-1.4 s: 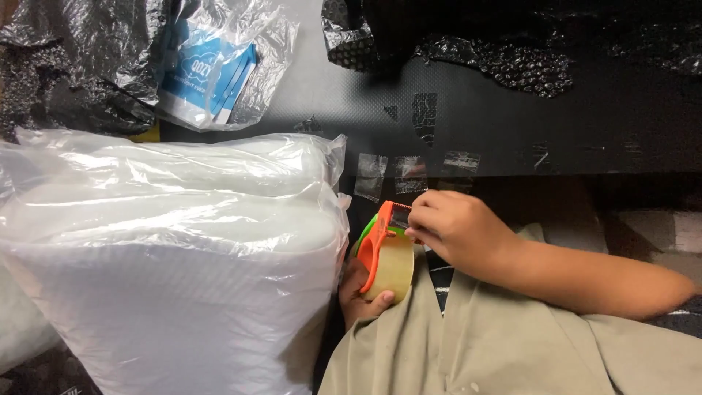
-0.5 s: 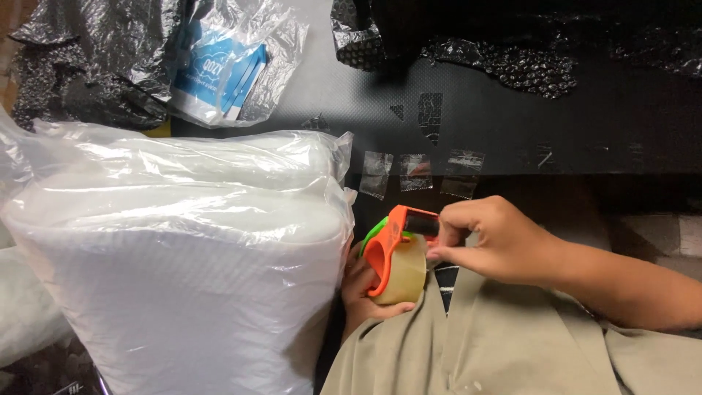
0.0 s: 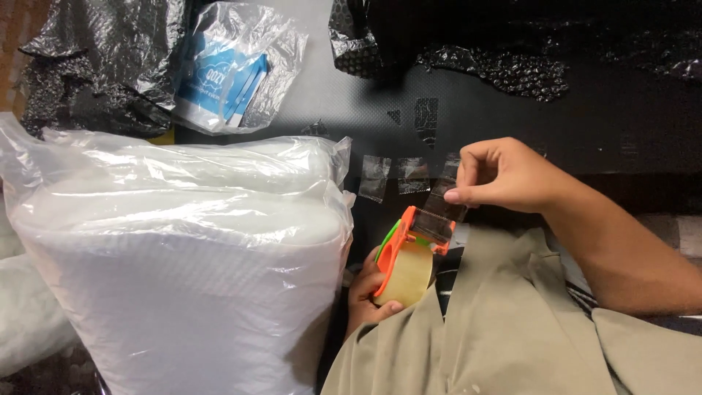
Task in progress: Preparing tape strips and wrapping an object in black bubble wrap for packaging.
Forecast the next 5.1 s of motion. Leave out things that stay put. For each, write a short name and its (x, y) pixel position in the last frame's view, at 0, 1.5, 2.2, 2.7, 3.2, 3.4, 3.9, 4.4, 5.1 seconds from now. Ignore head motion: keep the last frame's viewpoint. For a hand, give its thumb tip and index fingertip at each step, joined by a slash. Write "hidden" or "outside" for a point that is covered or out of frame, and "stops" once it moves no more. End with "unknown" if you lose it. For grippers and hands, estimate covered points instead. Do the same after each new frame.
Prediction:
orange and green tape dispenser: (410, 257) (405, 253) (425, 244) (407, 243) (430, 236) (437, 247) (449, 244) (461, 261) (483, 255)
clear tape strip: (444, 200) (498, 169) (517, 168) stops
clear tape strip: hidden hidden hidden hidden hidden hidden (624, 163) (538, 196) (540, 223)
left hand: (400, 303)/(394, 281) (398, 296)/(393, 277) (427, 296)/(411, 285) (442, 286)/(398, 287) (456, 280)/(407, 280) (454, 292)/(411, 284) (464, 291)/(417, 278) (458, 299)/(418, 287) (448, 267)/(443, 232)
right hand: (447, 199)/(475, 191) (500, 167)/(517, 160) (463, 233)/(463, 197) (467, 218)/(473, 213) (486, 243)/(505, 239) (497, 248)/(522, 247) (581, 207)/(621, 208) (486, 206)/(526, 201) (512, 233)/(544, 237)

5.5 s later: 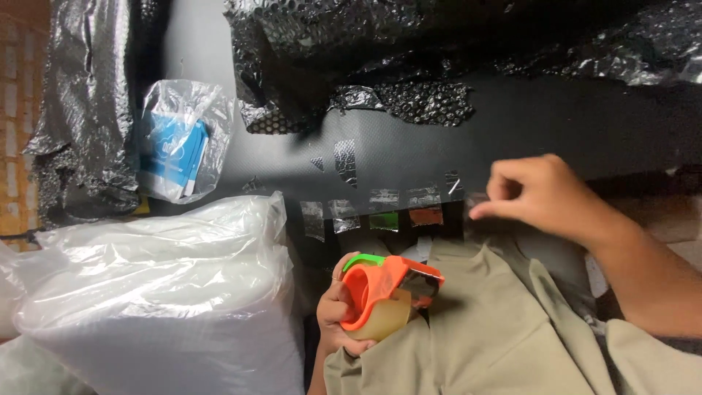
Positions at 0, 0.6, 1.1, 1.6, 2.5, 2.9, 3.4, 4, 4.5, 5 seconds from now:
orange and green tape dispenser: (384, 294) (384, 277) (368, 273) (364, 278) (379, 285) (388, 293) (401, 314) (412, 314) (399, 311) (292, 256)
clear tape strip: hidden hidden hidden hidden (440, 266) (451, 240) (439, 279) (470, 294) (531, 257) (521, 196)
left hand: (372, 342)/(351, 324) (367, 332)/(353, 318) (385, 324)/(360, 313) (376, 321)/(347, 318) (372, 335)/(349, 316) (371, 348)/(347, 315) (384, 364)/(358, 326) (398, 366)/(377, 331) (387, 366)/(360, 331) (292, 322)/(261, 284)
right hand: (475, 217)/(505, 205) (445, 206)/(466, 177) (392, 250)/(401, 245) (401, 292)/(402, 283) (456, 271)/(488, 268) (462, 225)/(496, 217) (426, 268)/(453, 251) (458, 275)/(488, 268) (531, 256)/(554, 248) (510, 187)/(530, 172)

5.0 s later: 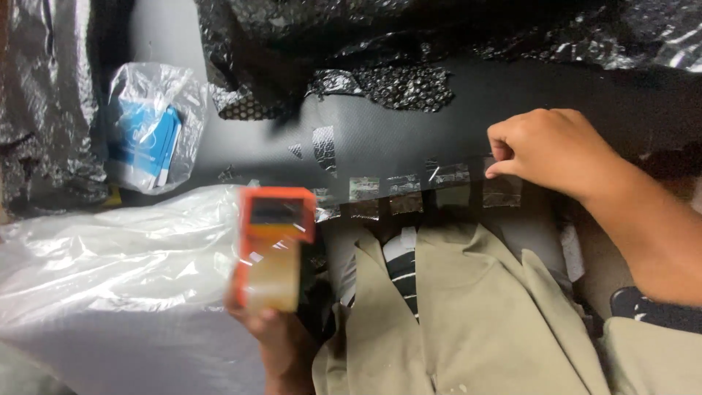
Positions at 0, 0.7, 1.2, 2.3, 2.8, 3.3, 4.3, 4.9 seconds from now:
orange and green tape dispenser: (272, 248) (186, 140) (197, 127) (194, 141) stops
black bubble-wrapped package: (439, 39) (439, 39) (439, 39) (439, 39) (460, 24) (483, 5) outside outside
left hand: (272, 315)/(240, 276) (204, 127)/(194, 155) (219, 125)/(190, 134) (230, 67)/(197, 49) (247, 68)/(241, 69) (277, 115)/(215, 92) (413, 95)/(420, 77) (409, 68)/(415, 66)
right hand: (492, 176)/(511, 160) (536, 104)/(554, 110) (536, 106)/(555, 113) (554, 101)/(573, 106) outside unknown

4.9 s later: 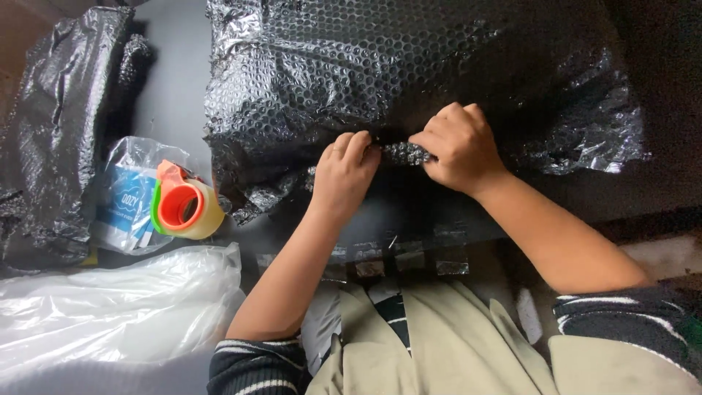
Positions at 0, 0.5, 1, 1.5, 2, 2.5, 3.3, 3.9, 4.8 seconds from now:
black bubble-wrapped package: (417, 82) (421, 80) (420, 75) (414, 79) (372, 85) (373, 88) (414, 74) (422, 45) (432, 43)
clear tape strip: (267, 266) (267, 266) (267, 266) (267, 266) (267, 266) (264, 270) (381, 214) (416, 98) (432, 101)
left hand: (369, 149)/(374, 148) (375, 120)/(376, 118) (385, 111)/(375, 109) (378, 123)/(371, 107) (261, 307)/(264, 300) (263, 285)/(266, 285) (377, 226)/(361, 220) (394, 119)/(391, 90) (269, 111)/(222, 72)
right hand: (431, 148)/(417, 144) (429, 134)/(425, 124) (454, 137)/(461, 148) (409, 129)/(400, 108) (405, 133)/(401, 110) (415, 131)/(399, 109) (436, 129)/(435, 76) (430, 133)/(435, 72) (407, 123)/(400, 91)

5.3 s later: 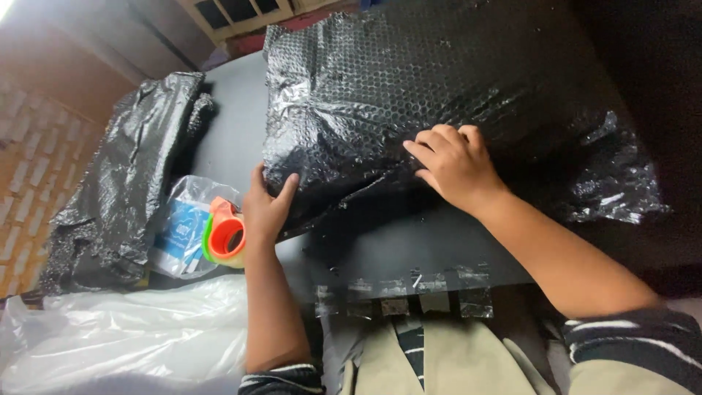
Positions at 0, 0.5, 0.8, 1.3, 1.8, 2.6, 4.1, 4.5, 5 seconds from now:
black bubble-wrapped package: (444, 115) (461, 118) (457, 115) (450, 116) (443, 116) (403, 141) (405, 132) (408, 126) (418, 116)
clear tape strip: (328, 301) (328, 301) hidden hidden hidden (325, 297) (318, 195) (309, 189) (316, 192)
left hand: (298, 176)/(266, 162) (306, 231)/(302, 204) (325, 272)/(318, 263) (359, 253)/(363, 223) (351, 225)/(341, 221) (310, 196)/(297, 196) (308, 195)/(296, 198) (306, 194)/(295, 196) (314, 196)/(293, 183)
right hand: (421, 174)/(409, 146) (357, 223)/(359, 228) (378, 224)/(382, 233) (380, 252)/(393, 261) (350, 204)/(351, 204) (324, 292)/(333, 277) (320, 200)/(325, 200) (313, 198)/(309, 186) (322, 207)/(312, 179)

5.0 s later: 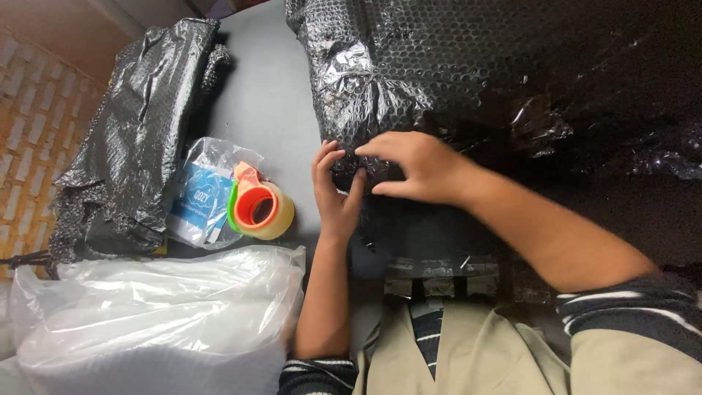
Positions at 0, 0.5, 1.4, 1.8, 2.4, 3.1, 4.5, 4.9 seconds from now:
black bubble-wrapped package: (499, 79) (515, 83) (490, 85) (493, 73) (495, 73) (500, 75) (481, 115) (489, 101)
clear tape strip: (399, 278) (399, 278) hidden hidden hidden hidden (391, 278) (377, 276)
left hand: (361, 169)/(341, 154) (318, 152)/(312, 139) (540, 221)/(580, 204) (548, 211)/(562, 203) (578, 210)/(577, 201) (588, 183)/(592, 178) (388, 294)/(390, 298) (377, 303)/(372, 311)
right hand: (376, 183)/(367, 149) outside (653, 236)/(673, 223) (624, 207)/(612, 181) (599, 219)/(592, 195) (631, 172)/(666, 166) (624, 167)/(667, 148) (623, 164)/(666, 147)

